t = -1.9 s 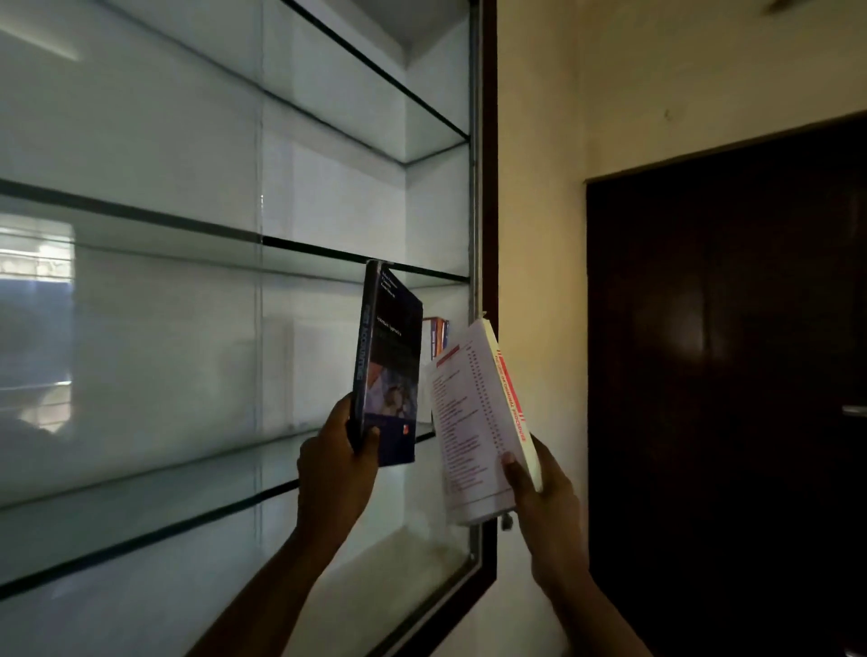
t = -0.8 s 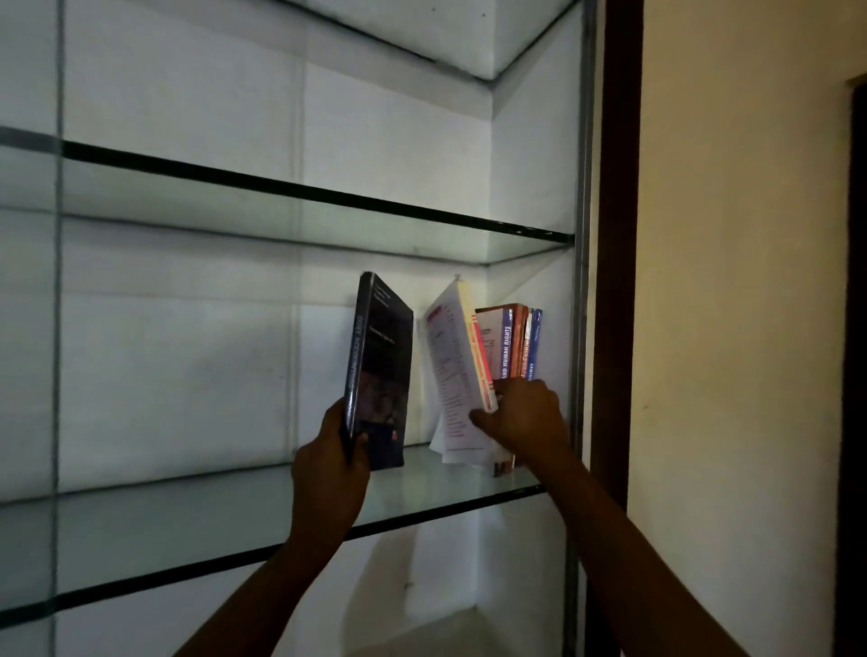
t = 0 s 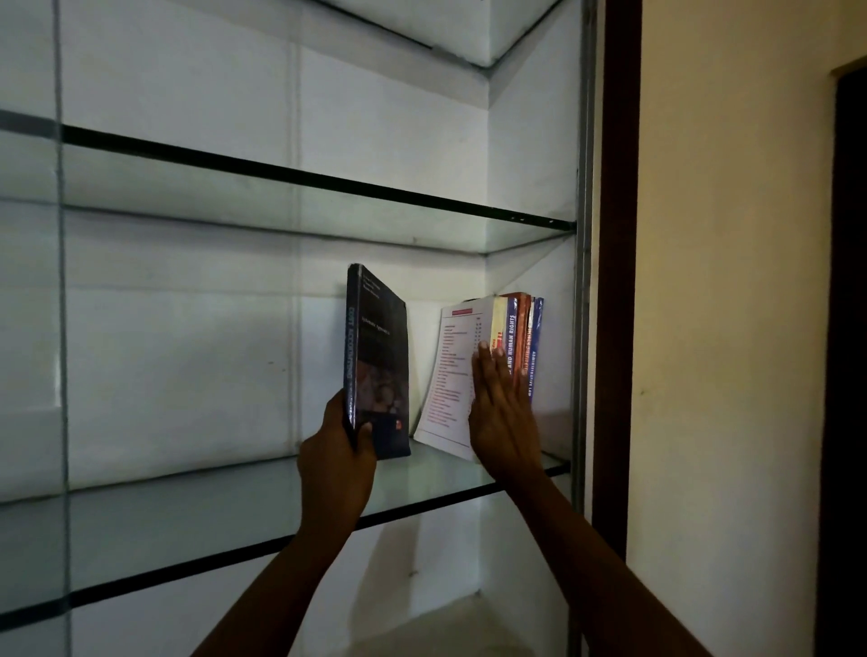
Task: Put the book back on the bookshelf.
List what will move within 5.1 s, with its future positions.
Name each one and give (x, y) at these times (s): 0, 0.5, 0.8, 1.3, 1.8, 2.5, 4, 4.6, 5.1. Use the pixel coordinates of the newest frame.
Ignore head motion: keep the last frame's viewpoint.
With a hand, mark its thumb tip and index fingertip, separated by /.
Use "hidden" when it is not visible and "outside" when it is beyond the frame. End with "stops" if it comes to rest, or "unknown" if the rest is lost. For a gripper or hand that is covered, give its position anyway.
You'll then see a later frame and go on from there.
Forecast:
black book: (378, 360) (454, 348) (454, 368) stops
white book with cream and red spine: (461, 377) (497, 344) stops
left hand: (367, 421)/(346, 385) (425, 431)/(418, 381) (404, 471)/(377, 485) (407, 483)/(370, 500) outside unknown
right hand: (469, 400)/(481, 351) (432, 365)/(447, 359) (459, 371)/(469, 360) (467, 397)/(498, 373) outside unknown

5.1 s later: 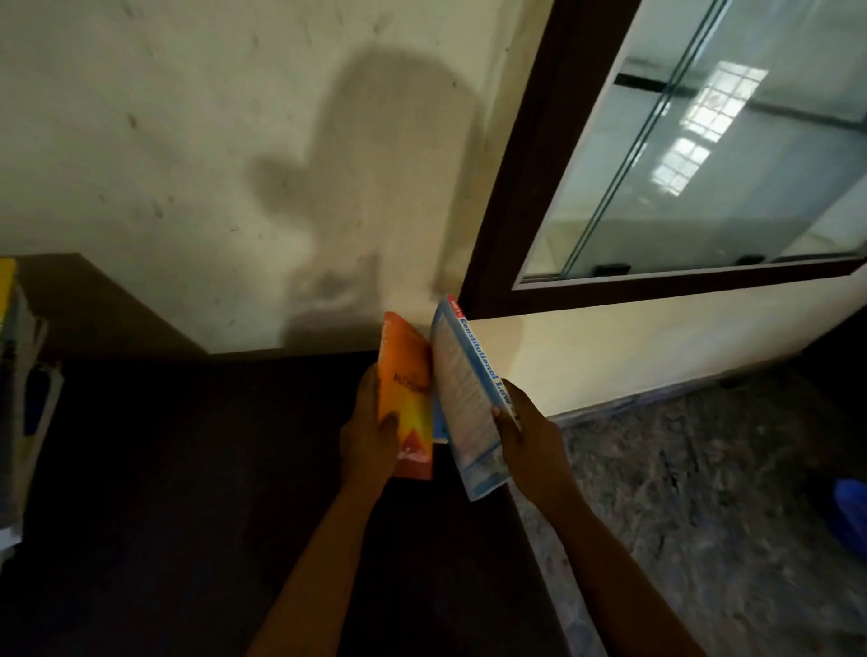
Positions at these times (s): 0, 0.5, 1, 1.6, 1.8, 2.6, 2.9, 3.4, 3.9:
light blue Constitutional Law book: (470, 400) (673, 388) outside outside outside outside outside outside outside
orange book The Alchemist: (405, 393) (502, 368) (739, 310) (855, 226) outside outside (864, 63) outside (863, 81)
left hand: (399, 406)/(371, 360) (536, 388)/(509, 340) outside/(855, 283) outside outside outside outside outside outside
right hand: (497, 407)/(503, 376) (652, 401)/(654, 370) outside outside outside outside outside outside outside

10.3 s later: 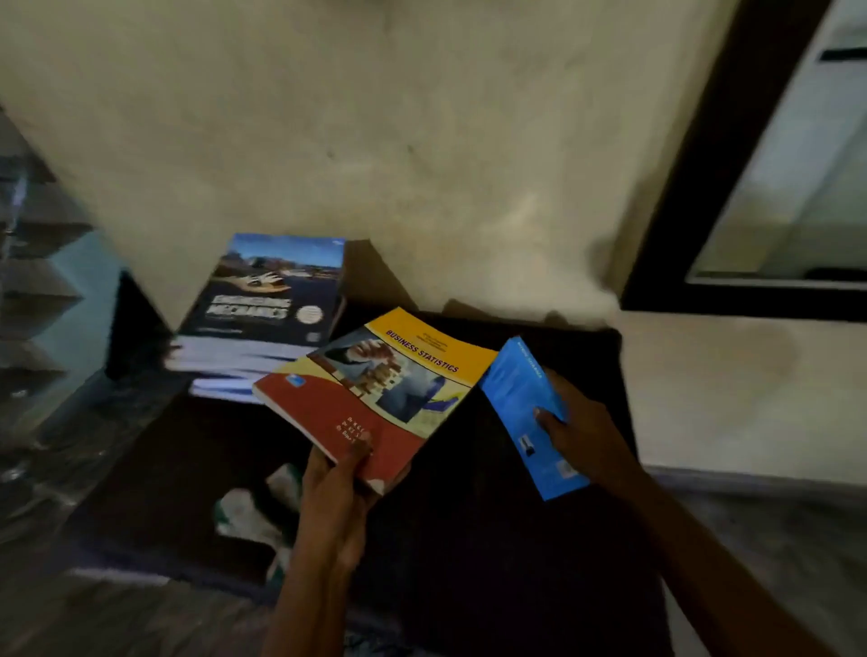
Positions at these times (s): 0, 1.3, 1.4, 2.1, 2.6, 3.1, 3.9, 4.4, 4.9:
blue Robin Sharma book: (534, 417) outside outside outside outside outside outside stops
red and yellow Business Statistics book: (377, 393) outside outside outside outside outside hidden hidden hidden
left hand: (364, 436)/(356, 414) outside outside outside outside outside outside outside outside
right hand: (534, 405)/(544, 358) outside outside outside outside outside unknown

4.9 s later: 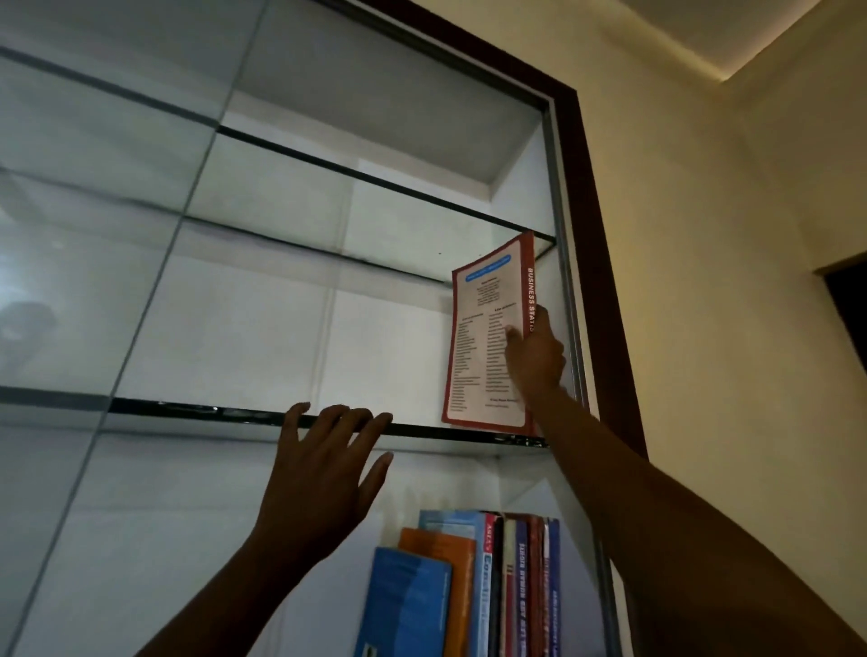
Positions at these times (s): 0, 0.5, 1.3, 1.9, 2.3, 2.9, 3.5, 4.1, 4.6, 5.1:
red and yellow Business Statistics book: (492, 339) (507, 361) stops
left hand: (392, 441)/(383, 427) (493, 330)/(477, 302) (542, 352)/(528, 327) outside unknown
right hand: (510, 327)/(520, 314) (522, 393)/(532, 387) (529, 404)/(540, 397) outside unknown

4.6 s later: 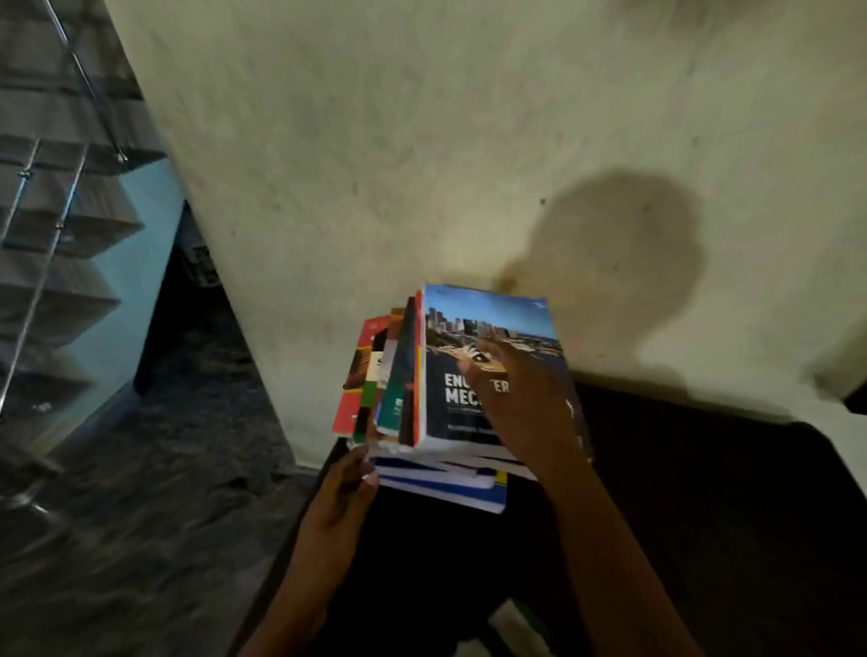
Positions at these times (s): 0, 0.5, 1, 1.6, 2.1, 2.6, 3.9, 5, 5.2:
Engineering Mechanics book: (494, 368) (499, 369) (496, 360) (504, 348) (573, 357) outside hidden hidden hidden
red and yellow Mathematics book: (419, 366) (419, 366) (419, 366) (453, 370) (467, 362) (803, 536) hidden hidden hidden
left hand: (378, 463)/(379, 442) (396, 345)/(405, 334) (407, 334)/(416, 325) (455, 331)/(417, 303) (477, 315)/(471, 299) outside unknown
right hand: (446, 363)/(472, 343) (403, 412)/(453, 346) (432, 389)/(457, 338) (469, 357)/(491, 327) (535, 367)/(576, 329) outside unknown

